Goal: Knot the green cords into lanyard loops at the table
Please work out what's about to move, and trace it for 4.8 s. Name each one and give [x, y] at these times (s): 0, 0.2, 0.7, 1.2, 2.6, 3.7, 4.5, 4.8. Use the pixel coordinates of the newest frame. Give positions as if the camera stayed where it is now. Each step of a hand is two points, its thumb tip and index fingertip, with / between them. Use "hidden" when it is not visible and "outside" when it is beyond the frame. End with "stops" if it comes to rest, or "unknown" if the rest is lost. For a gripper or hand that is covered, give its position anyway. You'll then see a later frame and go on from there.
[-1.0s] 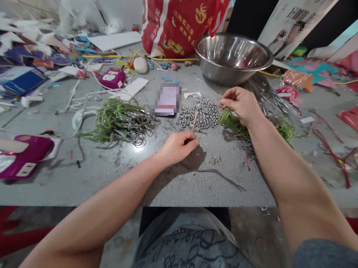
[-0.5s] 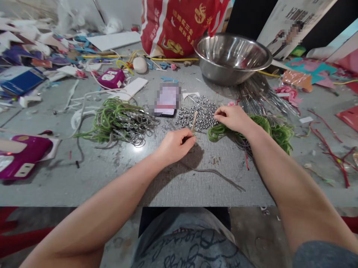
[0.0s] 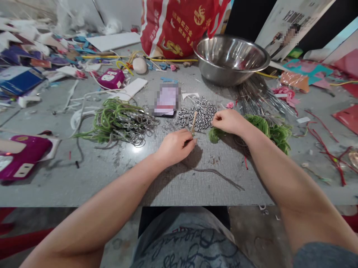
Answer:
green cord: hidden hidden [185, 139] hidden [190, 144] [187, 159] [186, 157] [187, 150]
thin silvery strip: hidden hidden [229, 91] [187, 64] [171, 72] [229, 93] hidden hidden
left hand: [194, 140]/[187, 148] [194, 140]/[190, 147] [193, 136]/[194, 135] [200, 140]/[201, 144] [188, 130]/[189, 134] [202, 145]/[199, 149] [190, 134]/[186, 138] [185, 121]/[191, 124]
right hand: [214, 124]/[216, 127] [218, 123]/[222, 125] [210, 140]/[212, 143] [202, 150]/[200, 152] [205, 113]/[210, 109] [202, 132]/[203, 133] [216, 128]/[216, 130] [200, 144]/[197, 144]

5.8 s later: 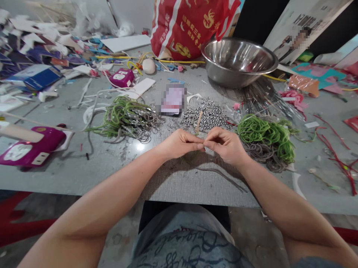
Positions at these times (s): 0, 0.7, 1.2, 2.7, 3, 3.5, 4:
green cord: [191, 155] [190, 158] [190, 148] [192, 152] [188, 153] [195, 150] [195, 145]
left hand: [205, 147]/[206, 149] [206, 153]/[205, 157] [191, 120]/[195, 120] [198, 130]/[202, 129] [203, 130]/[205, 127] [207, 140]/[209, 138] [205, 148]/[211, 150]
right hand: [202, 142]/[206, 146] [207, 139]/[211, 142] [208, 135]/[209, 138] [203, 136]/[204, 140] [194, 154]/[193, 150] [201, 144]/[205, 132] [203, 140]/[203, 138]

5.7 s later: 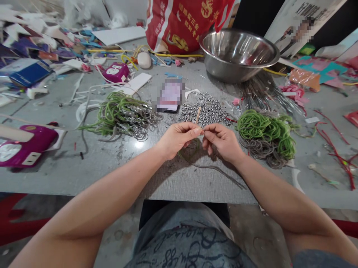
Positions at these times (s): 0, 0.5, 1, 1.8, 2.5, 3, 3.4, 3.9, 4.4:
green cord: [191, 155] [189, 155] hidden hidden hidden hidden [189, 153] [184, 150] [202, 132]
left hand: [204, 130]/[201, 135] [203, 130]/[198, 135] [204, 134]/[200, 142] [207, 135]/[201, 144] [206, 131]/[201, 140] [207, 133]/[197, 146] [207, 133]/[204, 126] [190, 120]/[186, 124] [202, 134]/[195, 134]
right hand: [203, 133]/[202, 133] [205, 130]/[204, 139] [208, 132]/[205, 144] [205, 132]/[203, 145] [205, 130]/[205, 138] [203, 132]/[205, 143] [212, 124]/[213, 134] [196, 151]/[196, 152] [217, 121]/[219, 126]

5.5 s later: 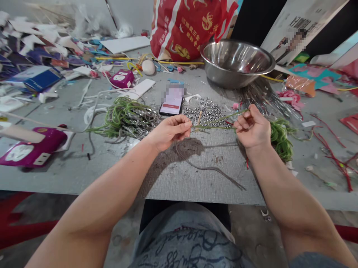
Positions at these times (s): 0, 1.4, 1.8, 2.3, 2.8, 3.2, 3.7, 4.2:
green cord: [215, 126] [223, 115] [233, 145] [214, 149] [210, 150] [210, 152] [186, 126] [168, 131]
left hand: [193, 124]/[186, 127] [183, 115]/[180, 119] [194, 122]/[188, 123] [203, 133]/[200, 133] [205, 134]/[207, 136] [201, 133]/[200, 138] [177, 103]/[181, 117] [149, 88]/[155, 100]
right hand: [249, 104]/[250, 112] [267, 100]/[253, 116] [241, 111]/[237, 117] [203, 134]/[205, 138] [206, 134]/[206, 139] [203, 135]/[203, 140] [199, 141]/[200, 145] [199, 165]/[201, 162]

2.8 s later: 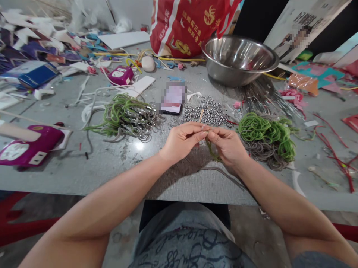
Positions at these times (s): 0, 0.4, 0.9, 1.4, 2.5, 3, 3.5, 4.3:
green cord: [211, 150] [211, 152] [187, 125] [169, 130] [189, 136] [188, 139] [190, 136] [196, 137]
gray cord: [217, 170] [217, 170] [217, 170] [212, 170] [223, 138] [229, 121] [239, 139] [217, 156]
left hand: [207, 134]/[208, 135] [203, 133]/[201, 137] [178, 101]/[182, 115] [149, 85]/[155, 97] [200, 123]/[191, 132] [196, 129]/[192, 135] [191, 122]/[190, 128] [199, 125]/[197, 133]
right hand: [208, 134]/[208, 139] [205, 135]/[205, 139] [200, 141]/[201, 144] [199, 165]/[202, 162] [230, 122]/[224, 130] [258, 103]/[249, 117] [261, 102]/[256, 110] [207, 137]/[203, 141]

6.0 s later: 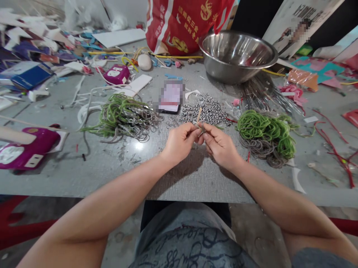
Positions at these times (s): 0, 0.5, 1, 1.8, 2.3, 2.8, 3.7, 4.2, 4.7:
green cord: [201, 131] [212, 128] [202, 128] [210, 128] [209, 132] [206, 138] [205, 140] [205, 137] [202, 133]
gray cord: [205, 144] [204, 147] [203, 149] [200, 155] [204, 160] [199, 162] [198, 159] stops
left hand: [201, 130]/[198, 140] [202, 136]/[198, 144] [197, 126]/[192, 133] [200, 132]/[197, 137] [199, 138]/[197, 139] [205, 137]/[196, 141] [207, 138]/[199, 143] [207, 132]/[200, 138] [201, 126]/[195, 133]
right hand: [202, 135]/[194, 126] [200, 141]/[191, 128] [204, 137]/[197, 131] [206, 135]/[204, 129] [203, 139]/[198, 137] [203, 146]/[203, 147] [199, 146]/[202, 152] [195, 146]/[199, 149] [197, 140]/[200, 143]

